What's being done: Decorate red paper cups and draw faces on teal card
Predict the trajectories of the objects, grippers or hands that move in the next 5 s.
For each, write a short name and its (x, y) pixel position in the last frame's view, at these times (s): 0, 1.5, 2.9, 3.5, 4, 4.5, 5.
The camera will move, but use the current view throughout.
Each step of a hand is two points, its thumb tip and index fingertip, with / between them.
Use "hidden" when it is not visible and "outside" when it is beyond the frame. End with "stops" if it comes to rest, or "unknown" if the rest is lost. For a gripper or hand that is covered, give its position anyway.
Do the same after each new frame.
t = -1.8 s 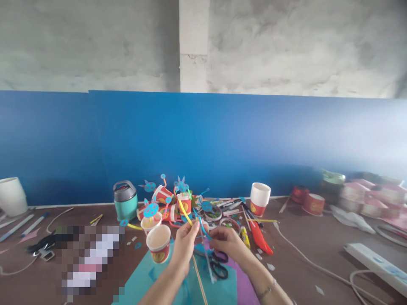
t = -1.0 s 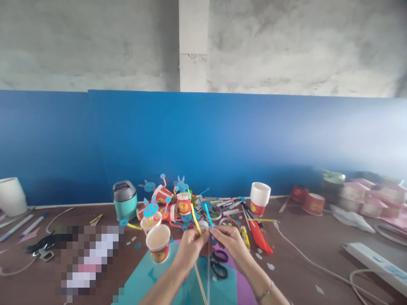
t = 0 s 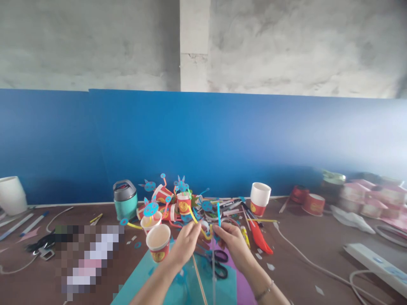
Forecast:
red paper cup with gold emblem: (159, 243) (158, 243) (186, 244) (184, 244) stops
joined yellow and blue bendy straws: (212, 232) (219, 227) (196, 224) (194, 228) stops
left hand: (202, 223)/(205, 231) (165, 244)/(145, 224) (194, 251)/(183, 229) stops
right hand: (213, 225)/(215, 236) (222, 220)/(222, 221) (199, 224)/(194, 223) (194, 234)/(189, 232) (191, 234)/(183, 238) stops

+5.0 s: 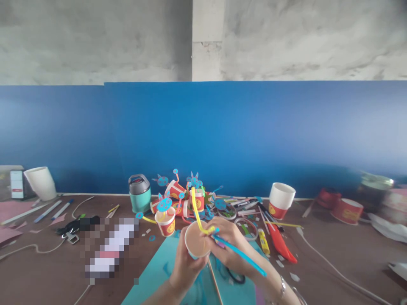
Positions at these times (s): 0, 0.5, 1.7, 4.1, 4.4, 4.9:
red paper cup with gold emblem: (198, 241) (198, 242) (198, 240) (208, 259) stops
joined yellow and blue bendy straws: (211, 233) (212, 232) hidden (219, 261) stops
left hand: (207, 251)/(198, 228) (206, 251)/(197, 227) (206, 251)/(198, 231) (219, 279)/(217, 241) stops

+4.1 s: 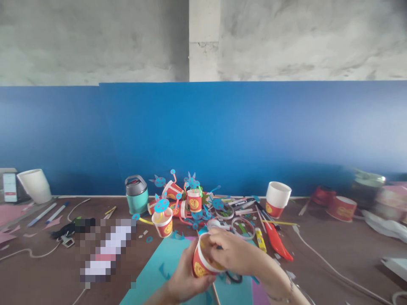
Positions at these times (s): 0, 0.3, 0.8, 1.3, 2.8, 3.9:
red paper cup with gold emblem: (205, 258) (204, 259) (204, 259) (203, 259) (218, 276) (203, 249)
joined yellow and blue bendy straws: (215, 260) (215, 261) (212, 261) hidden (234, 286) (203, 237)
left hand: (215, 279)/(213, 240) (214, 280)/(214, 241) (214, 279)/(213, 238) (216, 277)/(212, 246) outside/(224, 265) (209, 269)/(205, 231)
right hand: (214, 250)/(216, 256) (212, 251)/(217, 256) (211, 250)/(206, 257) (206, 245)/(205, 257) (203, 243)/(203, 253) (218, 213)/(210, 217)

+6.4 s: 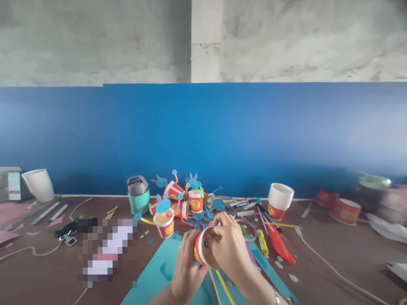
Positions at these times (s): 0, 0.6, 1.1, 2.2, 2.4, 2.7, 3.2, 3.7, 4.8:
red paper cup with gold emblem: (203, 249) (202, 249) hidden (205, 244) (205, 245) (208, 248) (202, 221) (220, 230) (219, 260)
joined yellow and blue bendy straws: (218, 271) (208, 257) hidden (207, 234) (207, 233) (210, 238) (202, 207) (216, 212) (221, 229)
left hand: (206, 254)/(202, 233) (210, 262)/(200, 231) unknown
right hand: (209, 232)/(210, 247) (207, 228)/(206, 233) (218, 209)/(215, 212) (206, 230)/(209, 238) (207, 235)/(204, 230) (210, 235)/(205, 238) unknown

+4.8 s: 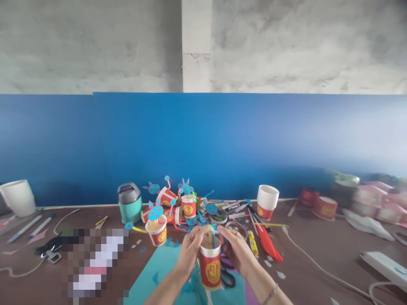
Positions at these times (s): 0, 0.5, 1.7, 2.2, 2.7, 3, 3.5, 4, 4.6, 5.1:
red paper cup with gold emblem: (211, 263) (204, 256) (203, 238) (205, 243) (212, 254) (209, 259) (207, 253) (210, 259) (209, 257) (205, 245)
joined yellow and blue bendy straws: (212, 232) (206, 228) (202, 224) (202, 226) (208, 230) (206, 227) (209, 229) (208, 226) (207, 225) (200, 222)
left hand: (205, 229)/(209, 238) (197, 221)/(198, 221) (199, 215)/(200, 221) (201, 217)/(202, 222) (210, 226)/(210, 229) (208, 224)/(201, 219) (196, 215)/(199, 228) (205, 221)/(206, 219) (204, 220)/(208, 220) (194, 214)/(195, 215)
right hand: (218, 225)/(222, 242) (207, 223)/(206, 230) (219, 205)/(215, 204) (214, 210)/(211, 219) (210, 219)/(210, 232) (211, 230)/(210, 238) (212, 229)/(211, 233) (214, 233)/(212, 237) (210, 228)/(209, 230) (214, 209)/(212, 209)

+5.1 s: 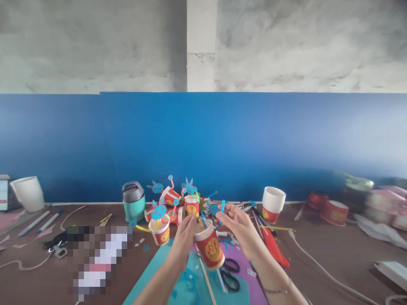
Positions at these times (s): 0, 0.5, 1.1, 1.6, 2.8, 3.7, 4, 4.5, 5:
red paper cup with gold emblem: (209, 247) (204, 255) (213, 252) (207, 247) (205, 237) (215, 248) (215, 248) (204, 234) (212, 241)
joined yellow and blue bendy straws: (204, 223) (207, 234) (207, 223) (204, 223) (206, 218) (216, 224) (216, 225) (202, 215) (212, 222)
left hand: (198, 215)/(199, 216) (200, 218)/(202, 219) (211, 224)/(208, 221) (199, 215)/(199, 214) (205, 223)/(206, 211) (224, 246)/(216, 224) (224, 244)/(213, 224) (210, 226)/(196, 211) (217, 237)/(208, 213)
right hand: (219, 210)/(216, 210) (208, 226)/(216, 242) (204, 240)/(204, 220) (206, 225)/(204, 222) (236, 202)/(219, 205) (218, 214)/(217, 221) (219, 214)/(217, 220) (220, 213)/(221, 209) (217, 213)/(216, 221)

